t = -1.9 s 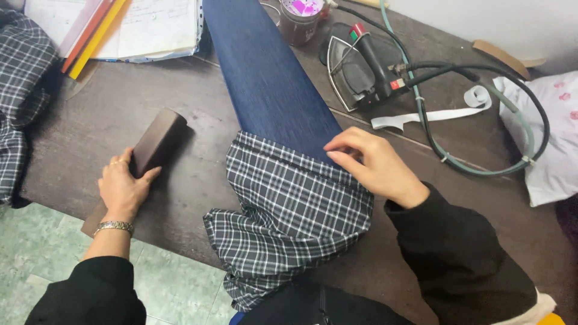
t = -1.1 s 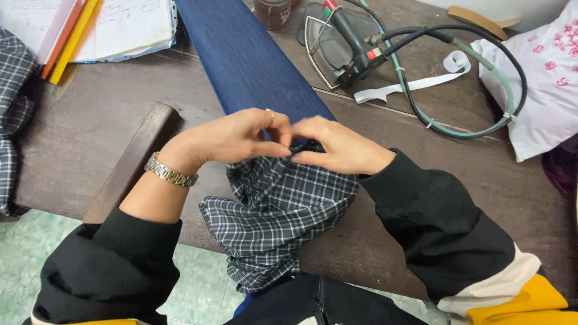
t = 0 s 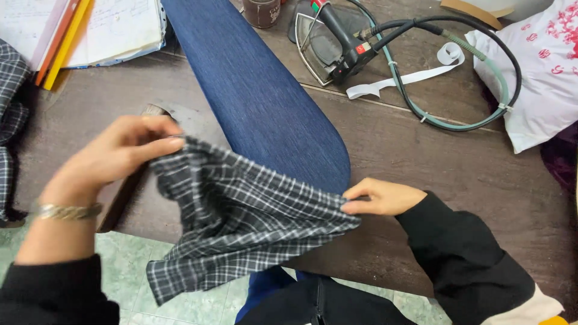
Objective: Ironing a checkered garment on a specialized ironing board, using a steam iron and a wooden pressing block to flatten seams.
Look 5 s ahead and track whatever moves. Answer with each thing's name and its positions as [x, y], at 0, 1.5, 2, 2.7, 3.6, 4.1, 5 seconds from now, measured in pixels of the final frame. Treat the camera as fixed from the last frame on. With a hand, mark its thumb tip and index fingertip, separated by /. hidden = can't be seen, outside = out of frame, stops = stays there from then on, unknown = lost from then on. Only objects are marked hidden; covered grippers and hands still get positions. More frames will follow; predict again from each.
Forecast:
black and white checkered garment: [242, 215] [260, 185] [257, 183] [242, 189] [255, 193] stops
steam iron with black handle: [331, 42] [331, 42] [328, 42] [356, 170] [293, 128] [427, 179] [320, 39]
wooden pressing block: [126, 181] [126, 181] [126, 181] [126, 181] [125, 168] [243, 106] [305, 139]
left hand: [183, 149]/[185, 159] [228, 106]/[211, 112] [234, 106]/[214, 110] [232, 102]/[212, 103] [143, 177]/[116, 159] [241, 134]/[247, 90] [287, 160]/[308, 121]
right hand: [346, 205]/[363, 211] [348, 41]/[354, 25] [317, 17]/[330, 34] [346, 162]/[363, 164] [266, 112]/[316, 101] [421, 148]/[452, 166] [320, 14]/[327, 21]

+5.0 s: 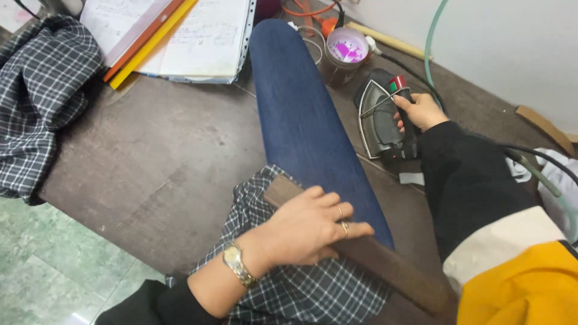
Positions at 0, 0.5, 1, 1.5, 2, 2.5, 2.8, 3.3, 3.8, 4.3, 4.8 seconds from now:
black and white checkered garment: [294, 275] [294, 275] [282, 274] [311, 302] [287, 277] [293, 274] [297, 275] [306, 267] [293, 270] [298, 272] [298, 272]
steam iron with black handle: [388, 119] [395, 125] [395, 125] [395, 125] [395, 125] [395, 125] [395, 125] [392, 123] [450, 218] [375, 257] [416, 279]
wooden pressing block: [357, 246] [147, 171] [153, 177] stops
left hand: [330, 257]/[367, 228] [163, 178]/[145, 156] [262, 161]/[269, 162] [270, 245]/[277, 240] [255, 194]/[257, 192] [294, 184]/[281, 178] [295, 185]/[281, 179] [295, 186]/[279, 184] [294, 185]/[283, 176] [253, 161]/[246, 145] [173, 180]/[156, 151]
right hand: [396, 98]/[401, 104] [363, 222]/[362, 214] [347, 247]/[345, 249] [420, 291]/[419, 299] [394, 292]/[393, 297] [405, 273]/[405, 278] [419, 153]/[430, 138] [390, 100]/[396, 114] [474, 182]/[494, 230] [369, 247]/[402, 256] [415, 266]/[434, 282]

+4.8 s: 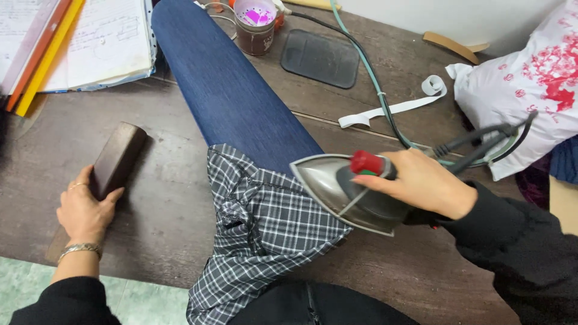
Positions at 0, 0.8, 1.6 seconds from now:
steam iron with black handle: [357, 190] [323, 69] [317, 66]
wooden pressing block: [98, 190] [184, 134] [79, 188]
left hand: [120, 190]/[91, 166] [205, 159]/[202, 111] [226, 254]/[216, 221]
right hand: [354, 180]/[375, 189] [318, 49]/[331, 58] [342, 177]/[334, 167]

